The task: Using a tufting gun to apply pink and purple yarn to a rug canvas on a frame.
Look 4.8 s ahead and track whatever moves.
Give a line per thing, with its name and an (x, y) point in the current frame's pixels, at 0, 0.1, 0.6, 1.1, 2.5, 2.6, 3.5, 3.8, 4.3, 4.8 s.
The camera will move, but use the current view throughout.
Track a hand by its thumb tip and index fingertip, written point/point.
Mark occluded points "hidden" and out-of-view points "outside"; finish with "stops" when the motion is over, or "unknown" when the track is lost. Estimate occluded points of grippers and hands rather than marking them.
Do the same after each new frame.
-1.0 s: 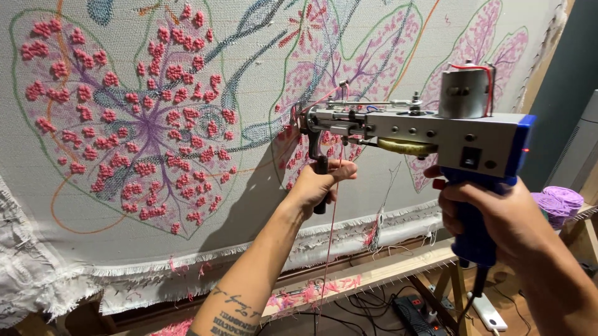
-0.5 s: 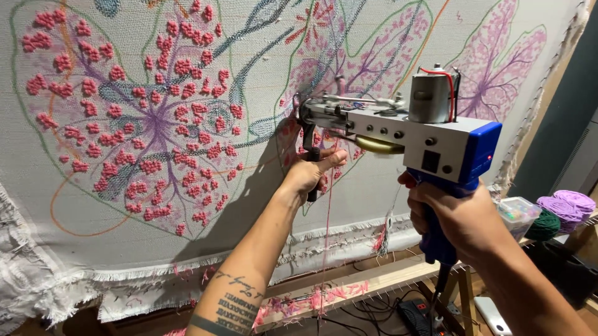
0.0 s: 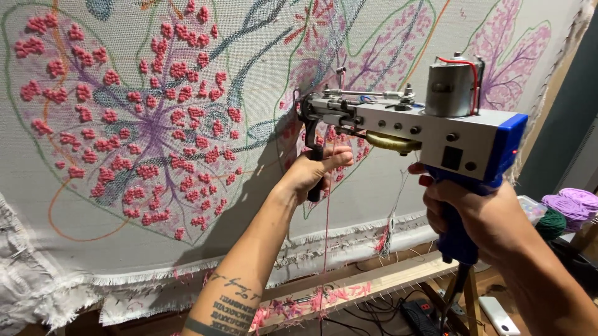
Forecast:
silver and blue tufting gun: (420, 129) (433, 132) (480, 141) (461, 143) (427, 128) (440, 132) (484, 157) (492, 162) (501, 178) (529, 175)
left hand: (347, 156)/(348, 153) (349, 158)/(352, 157) (364, 164)/(373, 169) (368, 178)/(369, 184) (351, 154)/(353, 155) (349, 159)/(355, 157) (335, 142)/(317, 139) (292, 122)/(285, 120) (324, 155)/(291, 110) (339, 163)/(297, 115)
right hand: (430, 191)/(417, 175) (440, 189)/(429, 172) (506, 211)/(476, 186) (487, 210)/(465, 191) (443, 182)/(429, 176) (458, 190)/(443, 180) (506, 226)/(474, 200) (517, 237)/(486, 218) (517, 250)/(491, 234) (545, 250)/(513, 231)

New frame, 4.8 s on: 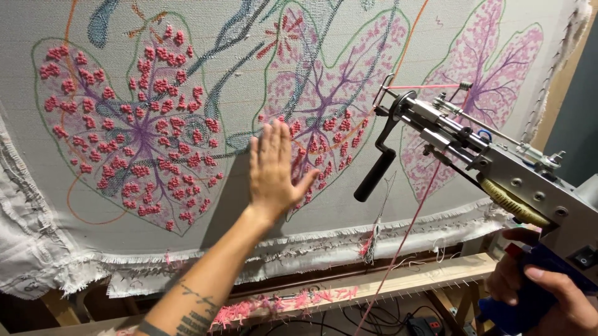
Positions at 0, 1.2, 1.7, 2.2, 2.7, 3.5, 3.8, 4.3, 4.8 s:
silver and blue tufting gun: (521, 189) (429, 231) (404, 199) (425, 220) (437, 231) (431, 223) (422, 200) (414, 139) (418, 152)
left hand: (319, 170)/(278, 125) (333, 227)/(346, 227) (311, 225)/(323, 222) (324, 227)/(335, 226) (336, 234)/(345, 233) (327, 226)/(336, 223) (319, 207)/(333, 208) (310, 161)/(324, 171) (319, 167)/(327, 187)
right hand: (532, 271)/(504, 248) (460, 272)/(442, 259) (515, 249)/(442, 237) (444, 268)/(434, 253) (455, 270)/(445, 264) (452, 266)/(448, 269) (441, 248)/(454, 260) (417, 197)/(417, 208) (439, 198)/(420, 211)

